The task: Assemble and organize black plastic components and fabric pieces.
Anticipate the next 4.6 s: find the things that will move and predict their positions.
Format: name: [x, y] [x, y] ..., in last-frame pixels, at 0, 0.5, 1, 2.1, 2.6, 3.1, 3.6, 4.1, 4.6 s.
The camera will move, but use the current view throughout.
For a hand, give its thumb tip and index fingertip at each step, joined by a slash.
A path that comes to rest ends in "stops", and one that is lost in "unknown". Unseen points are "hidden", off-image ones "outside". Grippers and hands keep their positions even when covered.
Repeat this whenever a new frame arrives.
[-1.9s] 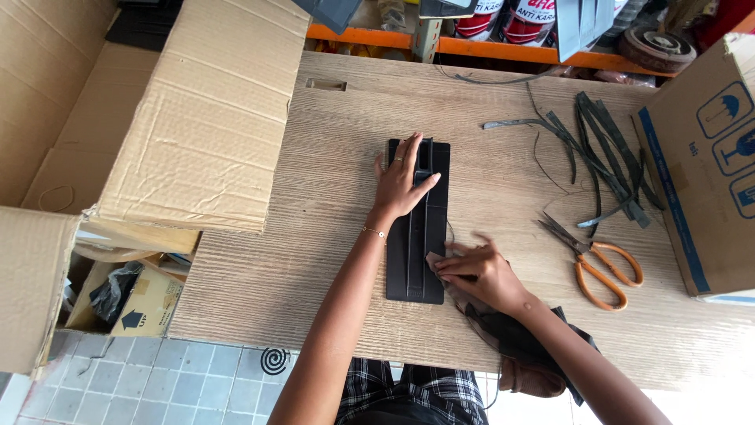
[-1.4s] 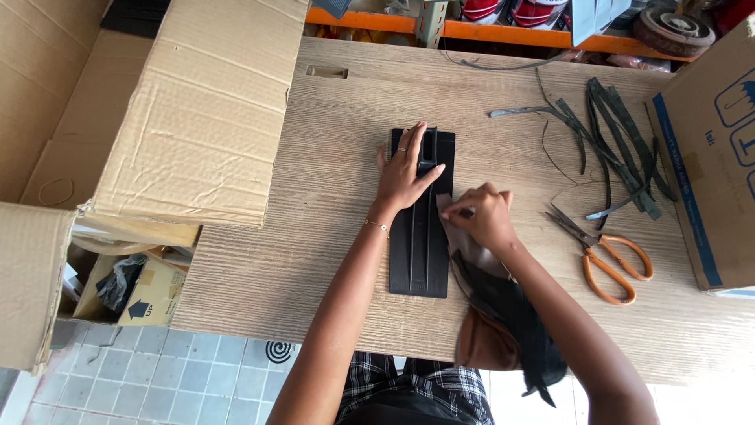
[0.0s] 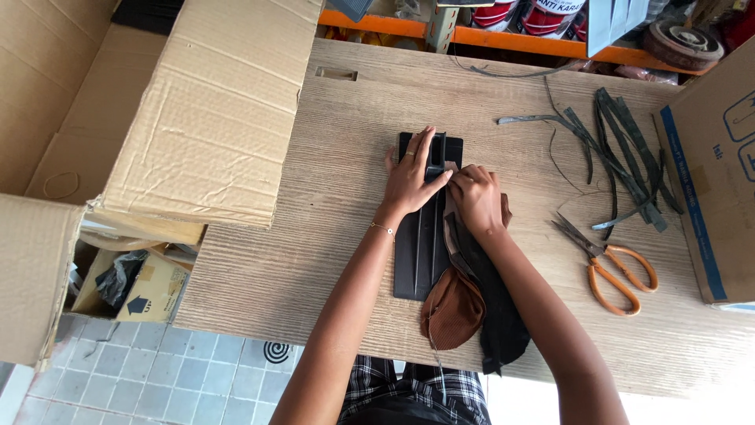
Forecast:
black plastic trowel: [426, 217] [427, 216] [412, 225] [401, 203] [415, 205] [415, 201] [417, 210] stops
bunch of brown and black fabric scraps: [478, 283] [478, 263] [480, 259] [502, 304] [517, 335] [506, 335] [479, 266] [475, 229] [495, 306]
left hand: [452, 173]/[430, 126] [451, 175]/[431, 127] [441, 191]/[444, 144] [487, 204]/[482, 200] [481, 241]/[464, 236] [460, 252]/[429, 193] [437, 280]/[437, 209] stops
right hand: [453, 184]/[454, 177] [454, 193]/[454, 162] [464, 188]/[467, 156] [491, 231]/[490, 197] [485, 274]/[476, 252] [458, 275]/[449, 248] [443, 199]/[437, 168] [449, 163]/[446, 133] [450, 241]/[438, 213]

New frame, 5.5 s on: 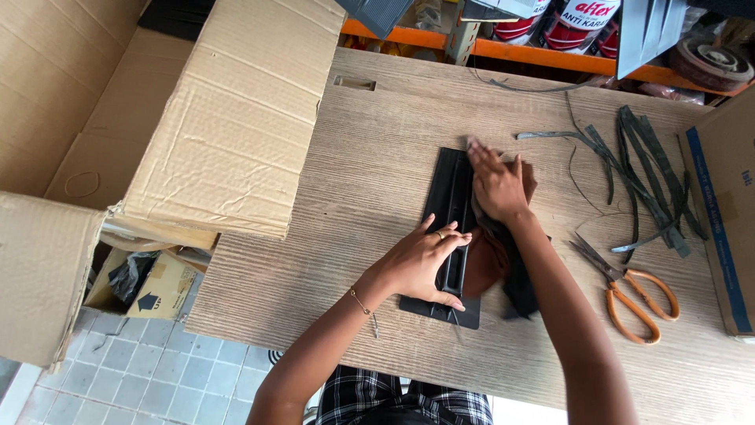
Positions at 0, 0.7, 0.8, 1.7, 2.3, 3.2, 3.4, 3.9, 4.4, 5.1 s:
bunch of brown and black fabric scraps: [503, 243] [513, 293] [510, 281] [519, 271] [509, 219] [535, 253] [534, 249] [535, 245] [519, 225] [521, 215]
right hand: [479, 174]/[473, 146] [471, 227]/[458, 197] [471, 210]/[460, 182] [456, 214]/[433, 201] [455, 168]/[442, 141] [444, 196]/[442, 188] [442, 201]/[442, 190] [434, 198]/[440, 186] [444, 164]/[452, 154] [447, 147]/[456, 140]

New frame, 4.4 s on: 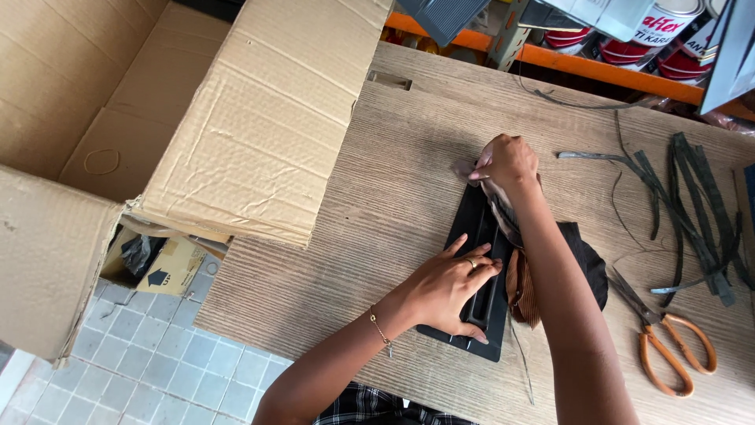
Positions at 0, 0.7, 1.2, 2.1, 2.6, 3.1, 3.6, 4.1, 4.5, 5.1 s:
black plastic trowel: [478, 257] [480, 257] [479, 260] [478, 262] [478, 261] [478, 266] [481, 273] [486, 275] stops
bunch of brown and black fabric scraps: [549, 254] [552, 243] [567, 264] [564, 286] [552, 271] [546, 253] [562, 269] [578, 298] [601, 335] [606, 328]
left hand: [483, 344]/[494, 261] [483, 345]/[495, 262] [484, 347]/[495, 263] [483, 350]/[495, 266] [483, 347]/[495, 264] [483, 352]/[493, 267] [483, 360]/[491, 273] stops
right hand: [472, 179]/[481, 168] [478, 160]/[488, 154] [463, 215]/[473, 206] [456, 231]/[464, 224] [466, 188]/[480, 182] [493, 160]/[503, 159] [518, 173]/[528, 174] [516, 202]/[513, 194] [504, 270]/[493, 245] [509, 259]/[496, 238]

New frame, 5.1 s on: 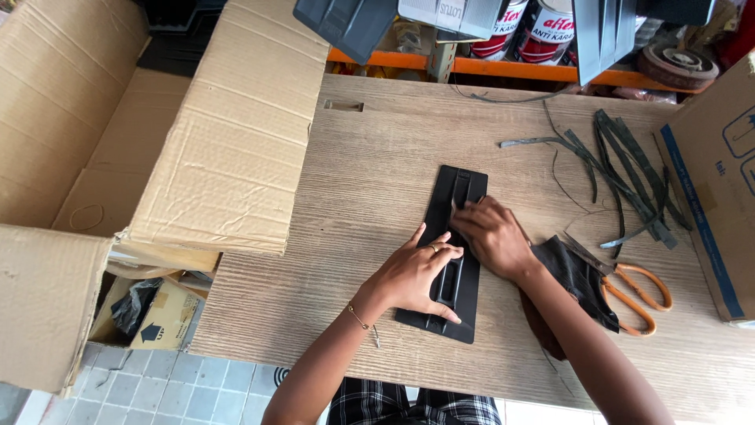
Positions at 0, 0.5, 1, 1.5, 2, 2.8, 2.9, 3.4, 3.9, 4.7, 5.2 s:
bunch of brown and black fabric scraps: [557, 281] [532, 256] [550, 301] [544, 296] [524, 248] [564, 304] [564, 307] [562, 319] [573, 328] [562, 319] [574, 291]
right hand: [467, 238]/[452, 221] [469, 191]/[460, 172] [470, 262]/[463, 228] [478, 236]/[469, 211] [486, 189]/[467, 168] [483, 263]/[463, 242] [474, 282]/[458, 276] [454, 335]/[446, 317] [448, 314]/[461, 273] [444, 334]/[446, 293] [474, 274]/[465, 242]

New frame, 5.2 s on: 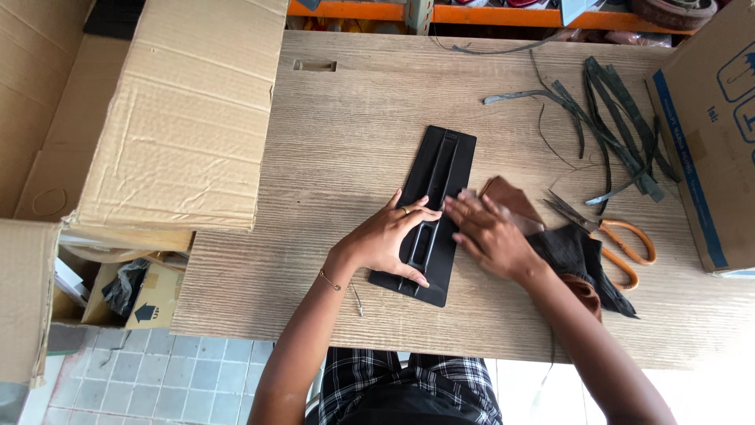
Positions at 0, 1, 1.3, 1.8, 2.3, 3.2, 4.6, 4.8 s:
bunch of brown and black fabric scraps: [554, 250] [555, 267] [547, 279] [541, 278] [556, 286] [533, 301] [518, 306] [519, 304]
right hand: [454, 238]/[445, 207] [446, 263]/[445, 222] [439, 331]/[428, 288] [431, 302]/[425, 273] [450, 317]/[438, 284] [410, 338]/[411, 296] [386, 350]/[394, 294] [384, 339]/[394, 287]

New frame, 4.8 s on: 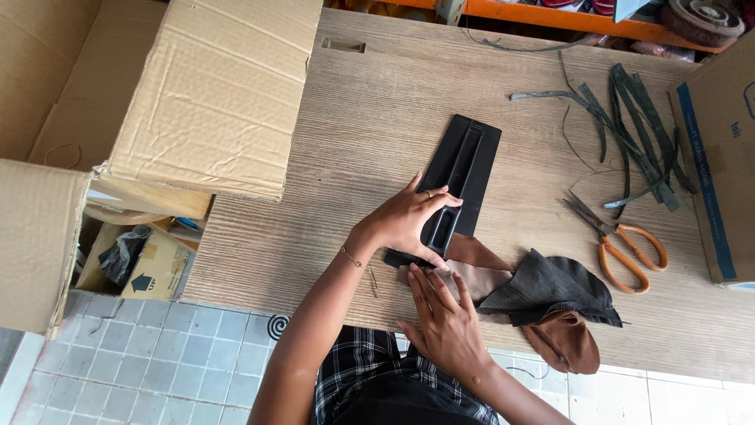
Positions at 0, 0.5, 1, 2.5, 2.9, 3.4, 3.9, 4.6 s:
bunch of brown and black fabric scraps: [537, 295] [516, 302] [513, 303] [545, 238] [542, 224] [557, 282] [555, 285] [551, 242]
right hand: [398, 323]/[411, 272] [365, 311]/[391, 258] [369, 314]/[391, 259] [470, 179]/[468, 151] [469, 163]/[477, 132] [443, 282]/[447, 240] [438, 285]/[443, 242] [470, 182]/[474, 151]

